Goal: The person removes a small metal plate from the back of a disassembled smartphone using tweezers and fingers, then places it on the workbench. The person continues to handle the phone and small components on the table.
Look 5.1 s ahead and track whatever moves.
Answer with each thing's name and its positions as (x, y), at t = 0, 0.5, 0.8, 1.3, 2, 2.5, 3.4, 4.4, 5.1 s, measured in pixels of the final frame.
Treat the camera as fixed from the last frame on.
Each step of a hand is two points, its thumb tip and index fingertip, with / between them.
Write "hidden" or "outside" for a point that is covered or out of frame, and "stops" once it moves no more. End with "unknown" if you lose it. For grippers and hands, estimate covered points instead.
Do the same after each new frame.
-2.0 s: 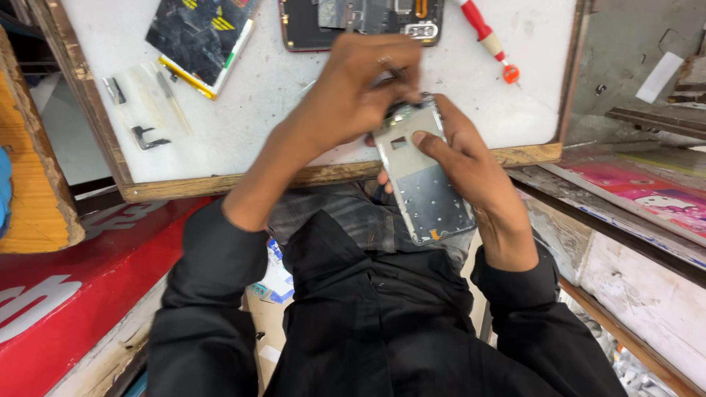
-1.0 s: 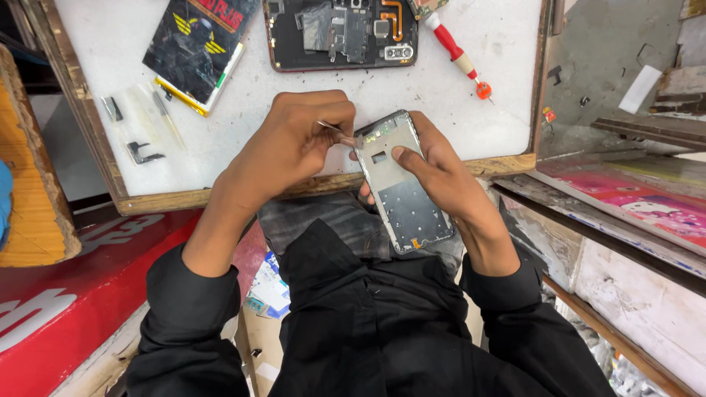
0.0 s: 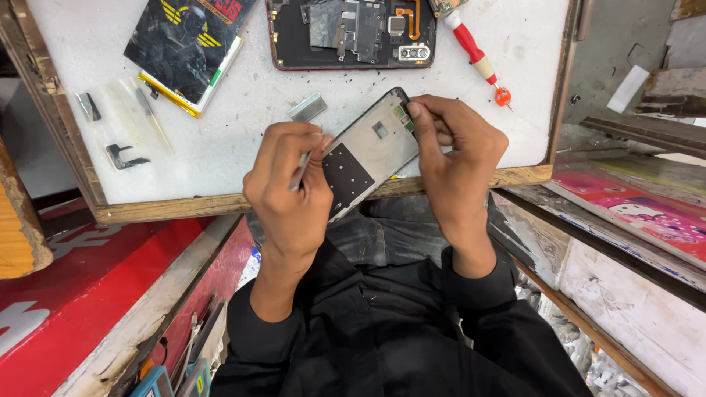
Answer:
silver and black phone frame: (364, 154) (364, 157) (368, 156) (370, 157) (372, 155) (373, 154) (370, 163) (372, 170) (369, 170)
metal tweezers: (303, 168) (303, 166) (309, 176) (313, 181) (311, 173) (315, 173) (315, 165) stops
right hand: (413, 108)/(419, 103) (417, 122)/(412, 106) (416, 112)/(416, 109) (416, 112)/(416, 110) (412, 111)/(413, 102) (414, 106)/(417, 108) (438, 153)/(425, 114) (419, 134)/(417, 132) (431, 150)/(423, 124)

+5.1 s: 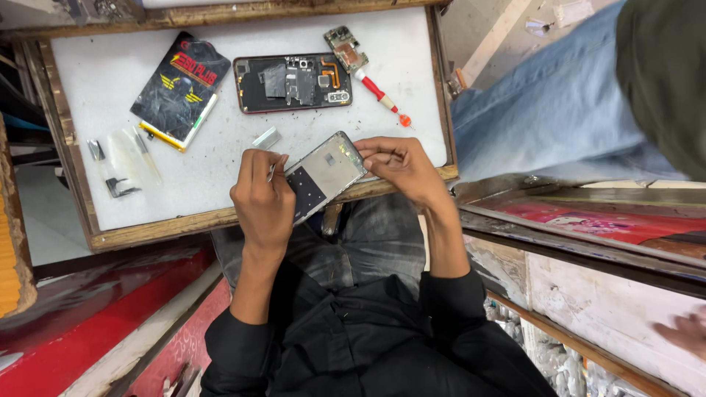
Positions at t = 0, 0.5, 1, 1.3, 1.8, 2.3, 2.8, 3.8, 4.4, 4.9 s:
metal tweezers: (271, 171) (275, 170) (276, 171) (277, 171) (281, 175) (284, 176) (289, 170) (282, 171) stops
right hand: (366, 159)/(357, 142) (363, 156)/(359, 145) (360, 149)/(359, 146) (366, 152)/(363, 144) (355, 138)/(351, 131) (349, 136)/(356, 128) (369, 156)/(358, 133) (351, 133)/(352, 127) (362, 142)/(358, 131) (351, 132)/(355, 129)

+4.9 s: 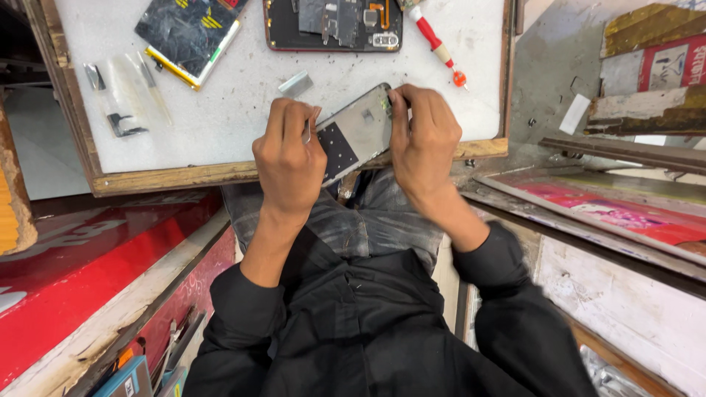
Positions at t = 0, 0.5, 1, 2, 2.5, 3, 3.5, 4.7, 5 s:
silver and black phone frame: (351, 135) (358, 134) (357, 141) (361, 114) (361, 114) (361, 114) (318, 99) stops
metal tweezers: (307, 129) (306, 129) (310, 138) (227, 48) stops
small metal razor blade: (295, 85) (295, 85) (295, 85) (303, 75) (284, 87) (372, 84) (380, 76) hidden hidden
left hand: (311, 113)/(305, 119) (316, 110)/(308, 116) (317, 117)/(312, 123) (293, 81)/(295, 67) (279, 79)/(276, 74) (372, 83)/(374, 62) (376, 85)/(377, 71) (376, 95)/(390, 76) (374, 90)/(385, 71)
right hand: (393, 94)/(399, 91) (439, 102)/(436, 90) (396, 96)/(405, 117) (451, 97)/(455, 97) (392, 155)/(420, 81) (370, 148)/(397, 59) (376, 150)/(390, 72) (374, 142)/(389, 73) (373, 141)/(387, 72)

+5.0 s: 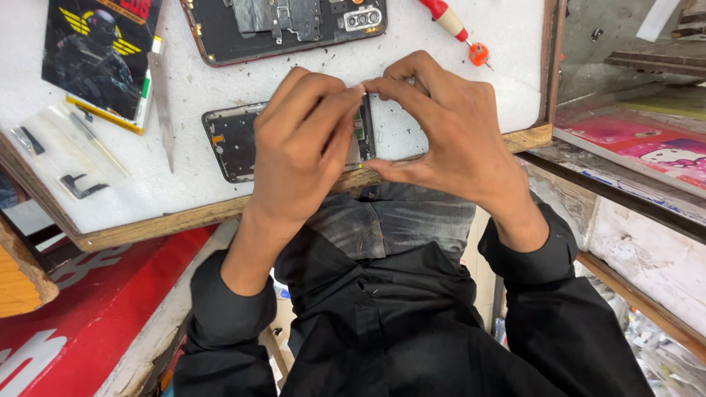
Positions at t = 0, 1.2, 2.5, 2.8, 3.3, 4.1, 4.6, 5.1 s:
small metal razor blade: hidden hidden hidden hidden hidden (343, 101) (355, 90) hidden
left hand: (351, 110)/(359, 89) (348, 112)/(355, 91) (353, 112)/(359, 97) (354, 111)/(360, 96) (355, 126)/(363, 111) (348, 111)/(349, 95) (349, 104)/(350, 92) (352, 118)/(359, 105)
right hand: (362, 168)/(365, 82) (347, 188)/(335, 166) (343, 189)/(336, 168) (342, 192)/(336, 168) (342, 193)/(338, 169) (387, 167)/(380, 138) (365, 179)/(382, 37) (367, 173)/(386, 34)

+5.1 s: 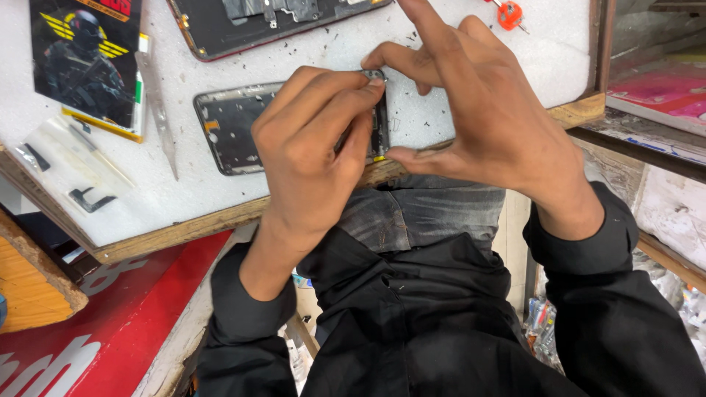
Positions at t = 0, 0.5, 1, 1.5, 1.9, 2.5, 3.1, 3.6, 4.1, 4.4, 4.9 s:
left hand: (369, 103)/(376, 88) (364, 98)/(370, 89) (365, 96)/(371, 87) (369, 100)/(376, 92) (371, 108)/(377, 100) (371, 122)/(375, 115) (373, 123)/(378, 113) (375, 123)/(380, 114) (379, 123)/(387, 111) (375, 113)/(387, 99) (379, 137)/(387, 123)
right hand: (389, 163)/(401, 0) (392, 159)/(389, 11) (390, 153)/(389, 11) (394, 152)/(390, 6) (399, 153)/(393, 11) (397, 155)/(393, 17) (400, 153)/(390, 13) (399, 149)/(392, 13) (399, 155)/(393, 10) (397, 162)/outside (401, 152)/(396, 8)

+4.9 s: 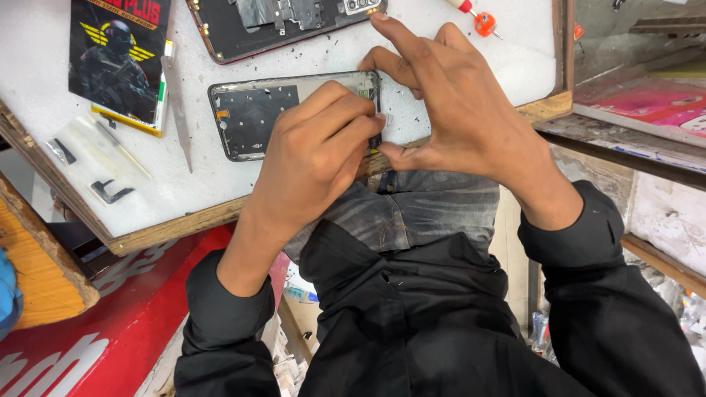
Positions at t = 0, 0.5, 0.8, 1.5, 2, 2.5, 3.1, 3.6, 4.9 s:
small metal razor blade: hidden hidden hidden (344, 103) (358, 95) (371, 84) (378, 79) hidden hidden
left hand: (370, 131)/(375, 117) (361, 130)/(369, 119) (361, 125)/(369, 117) (361, 100)/(355, 91) (361, 100)/(357, 88) (365, 95)/(368, 87) (370, 89)/(372, 84) (370, 112)/(376, 104) (372, 122)/(378, 114)
right hand: (390, 149)/(379, 17) (385, 149)/(381, 27) (387, 149)/(375, 26) (381, 144)/(389, 137) (605, 102)/(603, 96) (415, 141)/(422, 88) (391, 160)/(382, 73) (391, 149)/(385, 74) (392, 150)/(387, 76)

